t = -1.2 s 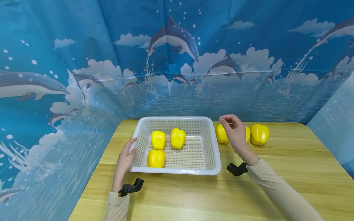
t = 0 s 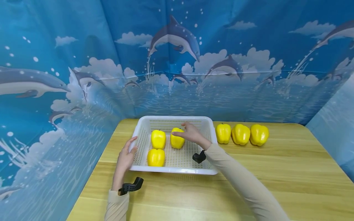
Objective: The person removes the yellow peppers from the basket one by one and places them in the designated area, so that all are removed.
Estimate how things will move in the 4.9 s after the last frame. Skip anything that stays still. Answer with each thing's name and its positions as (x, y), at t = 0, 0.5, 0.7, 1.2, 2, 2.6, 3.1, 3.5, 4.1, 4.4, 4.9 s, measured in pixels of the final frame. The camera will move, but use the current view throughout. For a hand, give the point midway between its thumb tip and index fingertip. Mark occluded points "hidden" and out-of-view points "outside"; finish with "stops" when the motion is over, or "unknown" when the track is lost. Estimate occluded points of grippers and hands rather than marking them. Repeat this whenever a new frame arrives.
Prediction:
yellow bell pepper: (177, 139) (177, 139) (177, 138) (177, 138) (177, 137) (178, 130) (184, 123) (190, 121) (214, 116) (231, 116) (255, 119)
right hand: (182, 129) (183, 131) (184, 130) (184, 131) (183, 131) (183, 126) (190, 119) (195, 117) (221, 111) (239, 111) (263, 114)

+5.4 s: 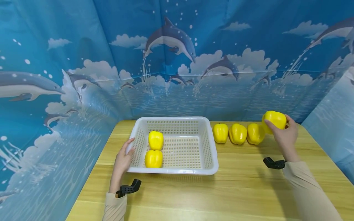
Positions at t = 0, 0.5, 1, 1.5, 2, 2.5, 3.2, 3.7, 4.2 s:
yellow bell pepper: (274, 122) (279, 131) (277, 134) stops
right hand: (282, 117) (287, 126) (286, 130) (284, 131) (286, 131) (288, 133) (279, 120) (236, 118) (199, 121)

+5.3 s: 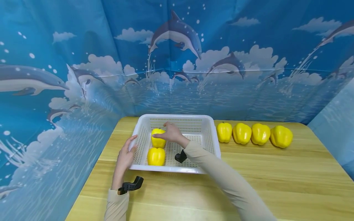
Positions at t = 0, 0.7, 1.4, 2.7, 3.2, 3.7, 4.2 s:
yellow bell pepper: (158, 138) (158, 138) (160, 137) (173, 122) (190, 119) (223, 130) (233, 148)
right hand: (164, 131) (164, 135) (166, 134) (179, 119) (197, 115) (231, 125) (240, 143)

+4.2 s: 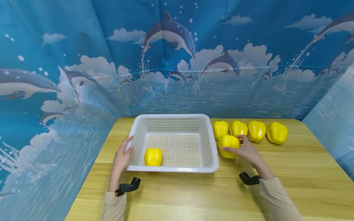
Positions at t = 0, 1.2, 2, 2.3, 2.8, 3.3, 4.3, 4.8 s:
right hand: (236, 142) (236, 148) (231, 132) (213, 128) (179, 135) (163, 144) (156, 155) (156, 156)

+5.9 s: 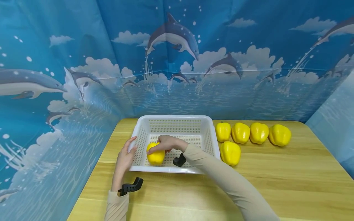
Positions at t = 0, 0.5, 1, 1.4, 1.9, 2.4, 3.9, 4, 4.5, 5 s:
yellow bell pepper: (156, 153) (158, 148) (165, 137) (180, 128) (208, 123) (235, 128) (252, 150) (251, 152) stops
right hand: (159, 151) (160, 144) (169, 134) (184, 123) (214, 117) (240, 121) (259, 145) (259, 145) stops

